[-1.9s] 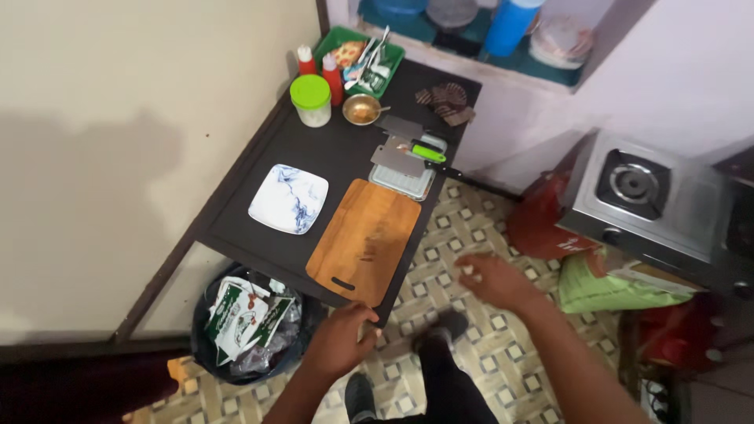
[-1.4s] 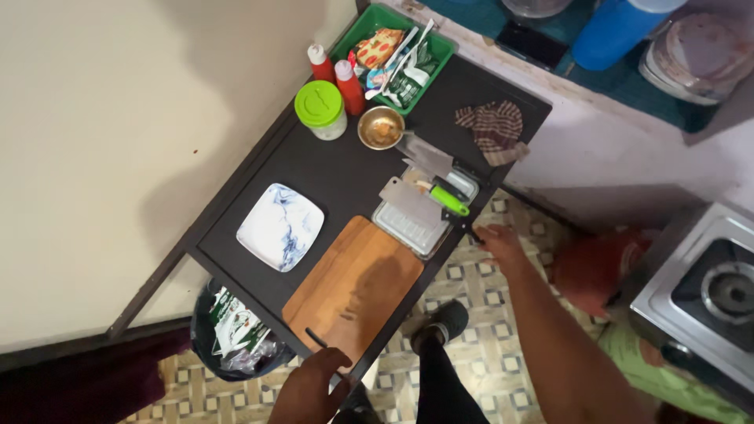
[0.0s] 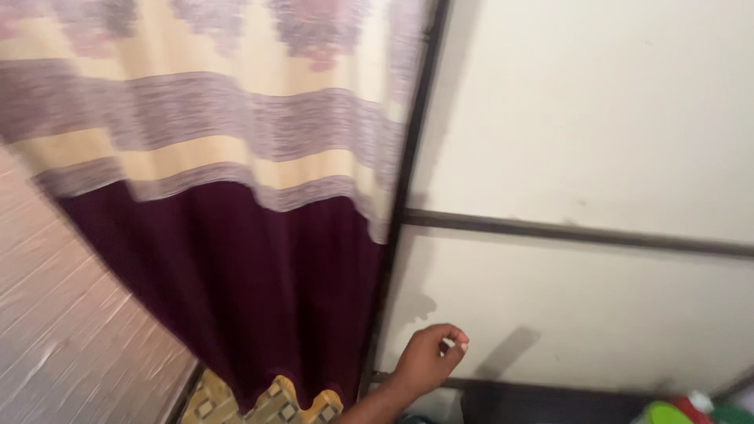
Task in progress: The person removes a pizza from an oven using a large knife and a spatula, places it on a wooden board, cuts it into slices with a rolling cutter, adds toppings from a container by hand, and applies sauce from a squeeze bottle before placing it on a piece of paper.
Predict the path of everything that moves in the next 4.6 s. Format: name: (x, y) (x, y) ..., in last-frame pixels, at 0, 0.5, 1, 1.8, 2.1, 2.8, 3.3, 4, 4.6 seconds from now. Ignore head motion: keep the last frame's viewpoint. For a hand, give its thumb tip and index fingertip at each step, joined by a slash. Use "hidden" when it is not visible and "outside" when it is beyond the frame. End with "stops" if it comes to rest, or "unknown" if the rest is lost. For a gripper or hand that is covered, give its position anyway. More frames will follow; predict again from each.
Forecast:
left hand: (466, 344)/(465, 343) outside unknown

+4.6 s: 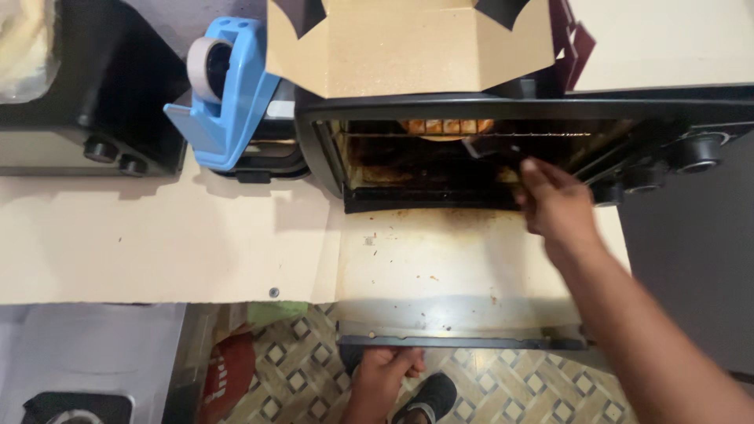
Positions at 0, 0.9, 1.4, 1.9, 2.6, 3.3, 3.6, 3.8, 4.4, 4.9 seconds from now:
steel cleaver with black handle: (495, 147) (410, 170) (469, 223) (543, 288) outside outside outside hidden hidden hidden
glass oven door with silver handle: (457, 278) (457, 277) (482, 181) (467, 162) stops
left hand: (413, 348)/(417, 354) (415, 346)/(420, 348) (432, 192)/(443, 202) (398, 257)/(398, 255) outside outside outside outside outside outside
right hand: (529, 169)/(519, 167) (433, 238)/(430, 215) unknown

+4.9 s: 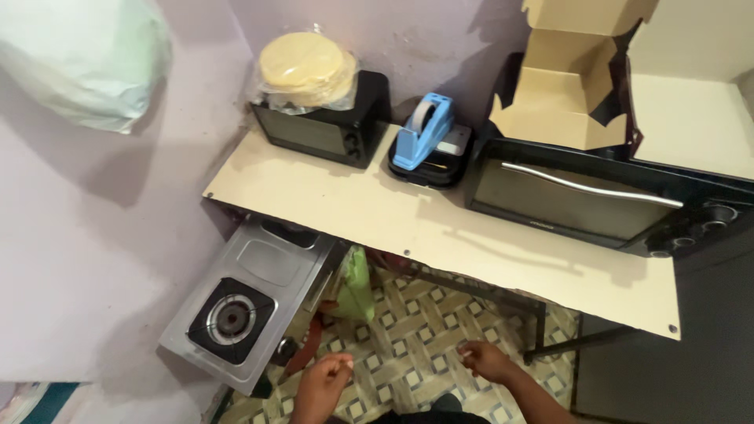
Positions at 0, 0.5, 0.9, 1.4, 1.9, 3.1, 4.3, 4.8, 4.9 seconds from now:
assembled red pizza box: (693, 106) (693, 106) (693, 106) (693, 106) (693, 106) (693, 106) (693, 106) outside outside
left hand: (346, 362)/(339, 377) (412, 287)/(407, 245) (403, 268)/(411, 228) (400, 266)/(411, 231) (403, 270)/(412, 240) (407, 267)/(408, 245) (413, 270)/(410, 235) (442, 264)/(427, 240) (488, 266)/(472, 240)
right hand: (456, 353)/(455, 350) (471, 273)/(480, 261) (436, 286)/(448, 247) (437, 282)/(448, 250) (437, 272)/(449, 246) (435, 268)/(447, 244) outside outside outside

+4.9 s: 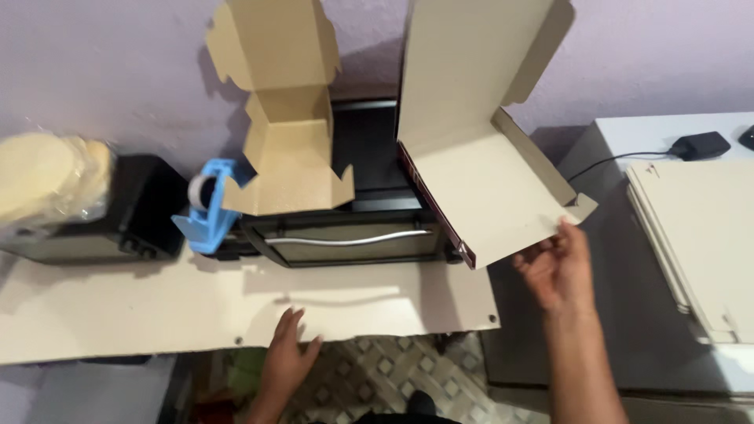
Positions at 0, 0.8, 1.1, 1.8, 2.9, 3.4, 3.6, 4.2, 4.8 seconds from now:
assembled red pizza box: (485, 171) (360, 302) outside outside hidden hidden hidden hidden hidden
left hand: (319, 336)/(301, 311) (306, 376)/(268, 331) outside unknown
right hand: (564, 224)/(545, 223) (474, 371)/(477, 344) outside outside unknown

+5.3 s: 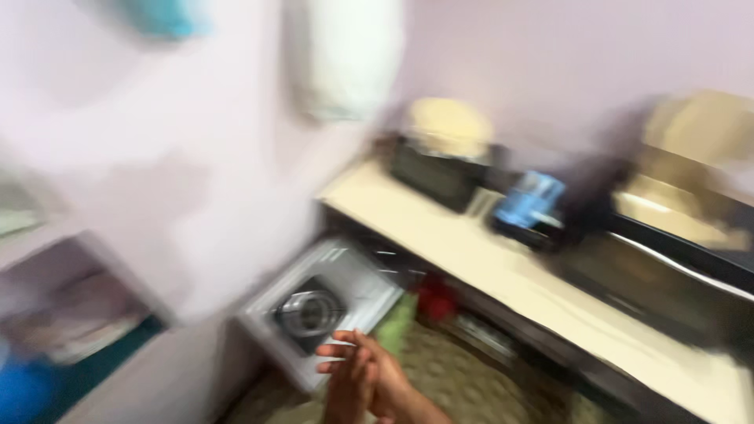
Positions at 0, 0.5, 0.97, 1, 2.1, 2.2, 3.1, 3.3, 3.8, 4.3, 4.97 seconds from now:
left hand: (389, 387)/(371, 353) outside outside outside outside outside outside outside outside outside outside
right hand: (362, 329)/(336, 335) outside outside outside outside outside outside outside outside outside outside

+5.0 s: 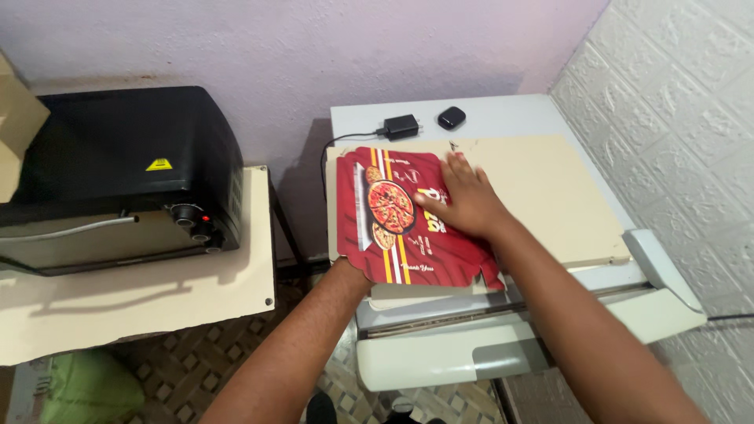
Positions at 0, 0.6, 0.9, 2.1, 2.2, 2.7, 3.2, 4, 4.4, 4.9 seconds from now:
flat unfolded pizza box sheet: (412, 219) (491, 198) (572, 175) (501, 216) (504, 217) (507, 211) (505, 203) (487, 201) (498, 198) (494, 198)
left hand: (433, 235)/(417, 180) (444, 197)/(416, 132) (397, 182)/(377, 180) (408, 254)/(376, 228) (407, 252)/(377, 221) (363, 228)/(355, 189) (410, 261)/(414, 261) (474, 262)/(468, 237) (484, 240)/(479, 236) (481, 244)/(475, 240)
right hand: (420, 205)/(448, 160) (578, 203)/(558, 198) (642, 232)/(601, 206) (366, 184)/(374, 157) (364, 181)/(371, 156) (465, 265)/(452, 236) (470, 256)/(468, 245) (512, 231)/(515, 217) (525, 249)/(526, 236) (506, 240)/(526, 230)

